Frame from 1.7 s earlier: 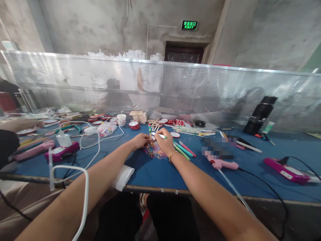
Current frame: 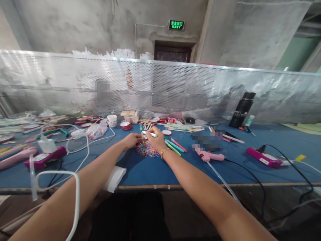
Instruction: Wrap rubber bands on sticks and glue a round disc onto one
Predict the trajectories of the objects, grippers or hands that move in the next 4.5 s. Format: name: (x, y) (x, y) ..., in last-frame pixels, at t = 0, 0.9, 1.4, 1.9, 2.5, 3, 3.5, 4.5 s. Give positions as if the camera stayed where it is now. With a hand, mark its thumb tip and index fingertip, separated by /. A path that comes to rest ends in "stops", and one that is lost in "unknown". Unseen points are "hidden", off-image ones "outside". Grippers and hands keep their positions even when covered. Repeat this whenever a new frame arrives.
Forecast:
white marker with green end: (151, 134) (154, 132) (213, 126) hidden hidden hidden hidden (186, 110)
right hand: (148, 133)/(149, 135) (150, 129)/(150, 131) (209, 132)/(210, 129) (203, 138)/(204, 135) (189, 136)/(197, 128) unknown

